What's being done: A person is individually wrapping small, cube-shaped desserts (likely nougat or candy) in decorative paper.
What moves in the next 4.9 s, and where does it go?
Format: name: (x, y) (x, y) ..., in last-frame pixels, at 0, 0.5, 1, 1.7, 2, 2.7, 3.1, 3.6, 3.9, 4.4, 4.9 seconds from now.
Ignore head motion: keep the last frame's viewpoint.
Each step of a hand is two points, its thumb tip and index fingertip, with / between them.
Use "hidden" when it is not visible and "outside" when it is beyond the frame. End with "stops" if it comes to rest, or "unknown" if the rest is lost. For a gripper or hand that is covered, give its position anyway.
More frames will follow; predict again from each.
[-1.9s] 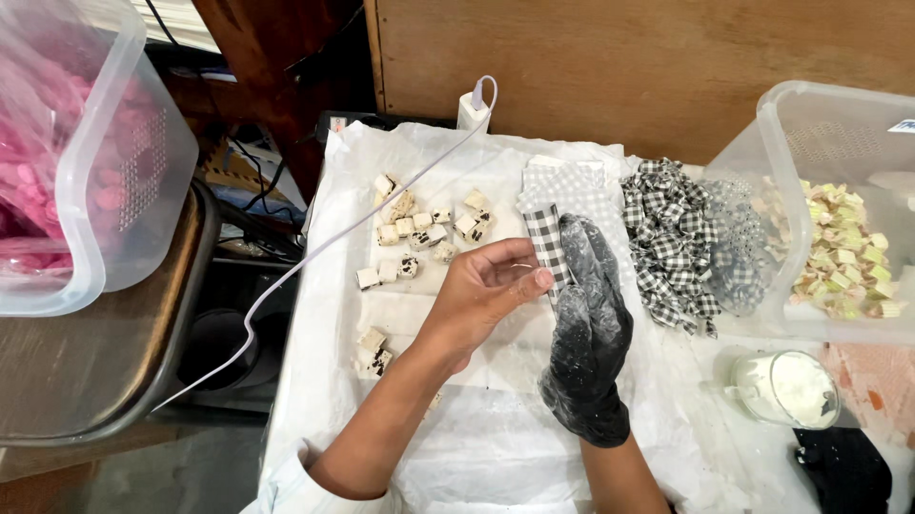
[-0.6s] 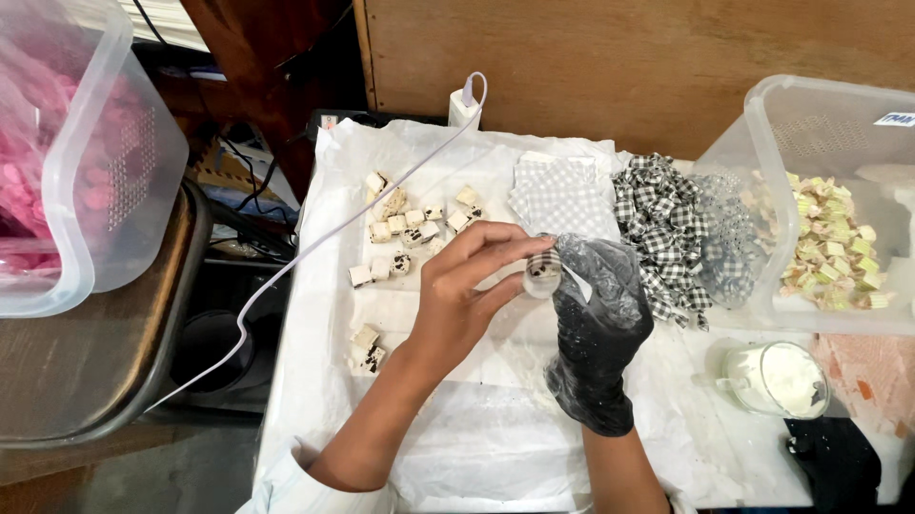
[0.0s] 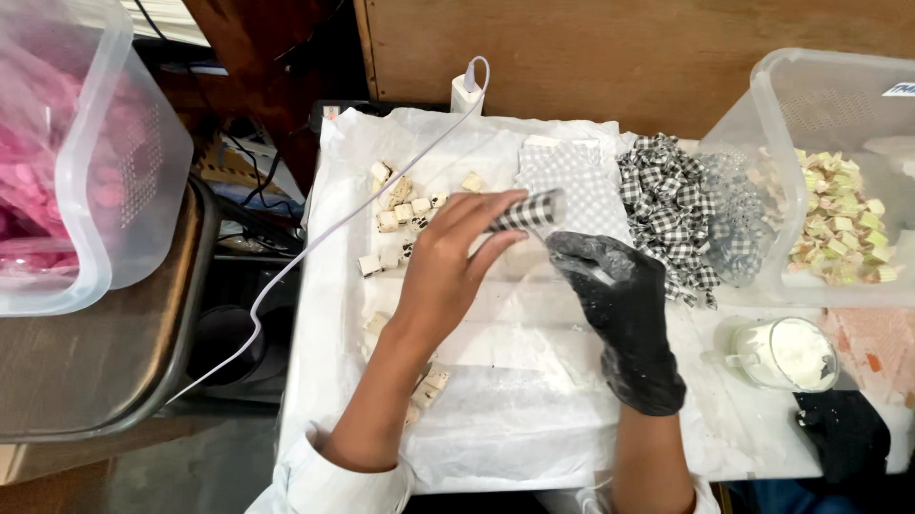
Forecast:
black-and-white checkered candy wrapper: (523, 214) (498, 208) (509, 231) (520, 225) (540, 247) (528, 243) (519, 245) (513, 249) (510, 251) (506, 249) (512, 252)
left hand: (523, 234)/(524, 192) (498, 232)/(495, 190) (505, 249)/(508, 213) (511, 248)/(511, 210) (523, 265)/(534, 232) (532, 270)/(528, 236) (525, 267)/(520, 249) (531, 266)/(525, 244) (527, 265)/(524, 249) (515, 269)/(521, 234) (520, 266)/(528, 242)
right hand: (557, 266)/(563, 256) (545, 348)/(546, 324) (547, 255)/(580, 237) (549, 257)/(598, 193) (512, 264)/(559, 217) (541, 260)/(560, 224) (531, 260)/(555, 228) (545, 264)/(553, 233) (529, 260)/(547, 237) (530, 258)/(546, 241) (528, 261)/(539, 245)

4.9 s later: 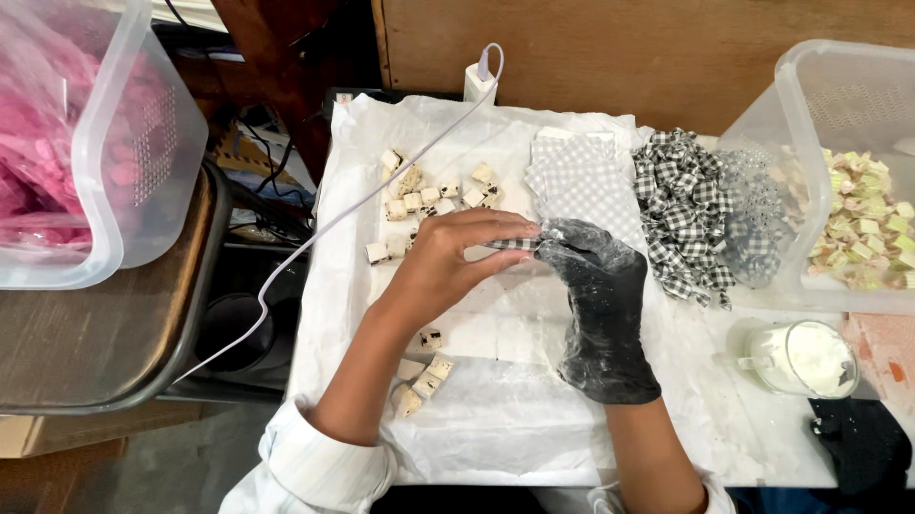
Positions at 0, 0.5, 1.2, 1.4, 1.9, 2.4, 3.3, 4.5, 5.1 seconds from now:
black-and-white checkered candy wrapper: (520, 244) (524, 252) (515, 244) (508, 241) (508, 240) (495, 239) (500, 239) (501, 248) (512, 249)
left hand: (527, 258)/(536, 234) (531, 263)/(542, 242) (525, 269)/(519, 193) (520, 264)/(517, 214) (522, 269)/(520, 218) (511, 261)/(501, 202) (509, 252)/(503, 210) (520, 270)/(505, 209) (521, 269)/(503, 217)
right hand: (536, 255)/(548, 239) (536, 266)/(550, 245) (545, 256)/(568, 240) (539, 264)/(567, 244) (534, 268)/(563, 233) (520, 260)/(544, 246) (520, 263)/(555, 249) (524, 274)/(564, 246) (519, 264)/(558, 249)

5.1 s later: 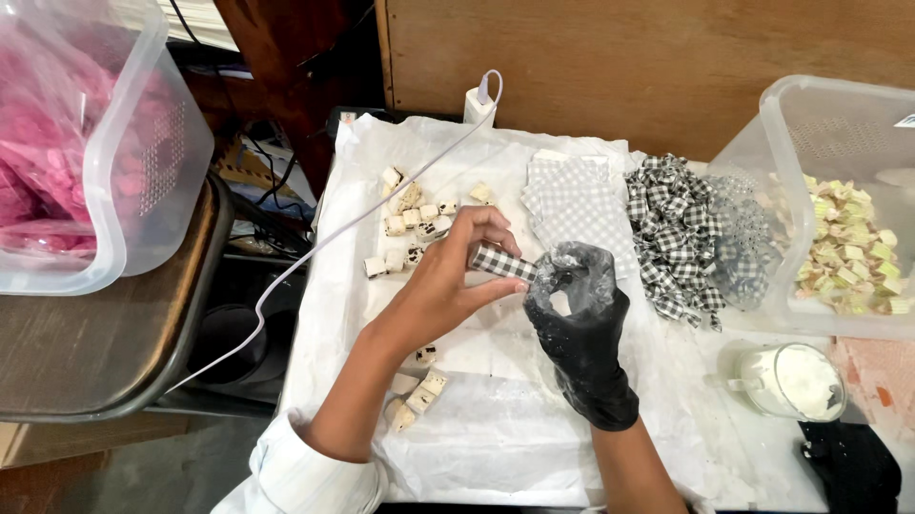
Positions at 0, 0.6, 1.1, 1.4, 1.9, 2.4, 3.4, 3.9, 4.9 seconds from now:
black-and-white checkered candy wrapper: (510, 266) (507, 264) (513, 258) (515, 257) (517, 264) (515, 270) (528, 251) (530, 256) (550, 270)
left hand: (519, 286)/(502, 235) (522, 286)/(505, 222) (521, 291)/(498, 221) (513, 286)/(492, 218) (519, 301)/(506, 229) (523, 301)/(509, 235) (529, 283)/(530, 248) (510, 267)/(534, 229) (526, 278)/(544, 253)
right hand: (516, 281)/(555, 267) (531, 284)/(562, 256) (536, 288)/(585, 256) (522, 285)/(552, 242) (525, 298)/(532, 248) (523, 295)/(522, 264) (507, 280)/(555, 235) (524, 281)/(562, 242) (531, 275)/(558, 247)

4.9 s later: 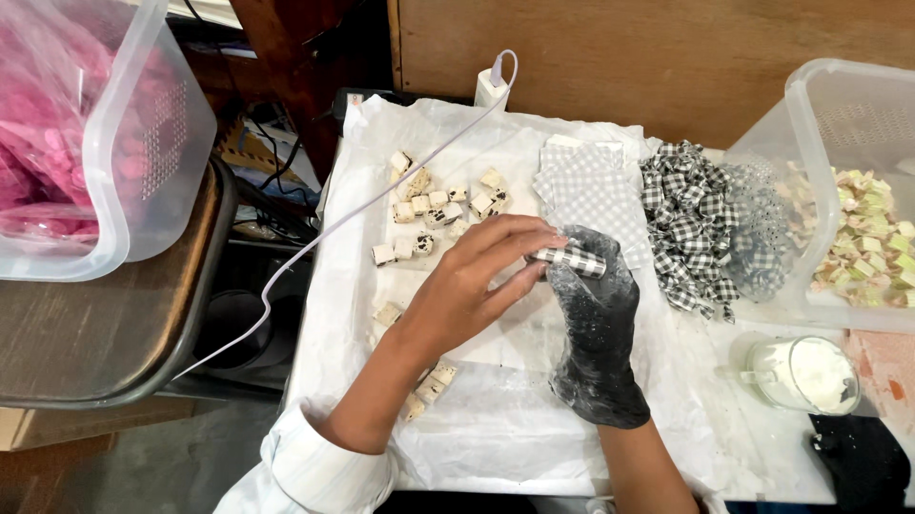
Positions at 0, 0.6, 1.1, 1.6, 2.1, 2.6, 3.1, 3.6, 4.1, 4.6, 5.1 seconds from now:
black-and-white checkered candy wrapper: (566, 258) (550, 257) (539, 250) (538, 259) (539, 260) (550, 257) (541, 241) (554, 249) (553, 256) (523, 255) (520, 250)
left hand: (544, 266)/(564, 241) (548, 267)/(553, 244) (544, 266)/(544, 228) (542, 268)/(546, 252) (545, 273)/(548, 253) (544, 272)/(545, 245) (535, 260)/(534, 232) (543, 269)/(547, 248) (543, 273)/(548, 251) (540, 272)/(542, 248) (540, 261)/(544, 245)
right hand: (543, 263)/(572, 234) (549, 273)/(583, 249) (543, 279)/(577, 263) (547, 279)/(589, 242) (547, 278)/(578, 243) (547, 283)/(588, 248) (566, 258)/(586, 250) (558, 270)/(575, 245) (542, 281)/(575, 245) (536, 279)/(571, 253) (550, 271)/(568, 267)

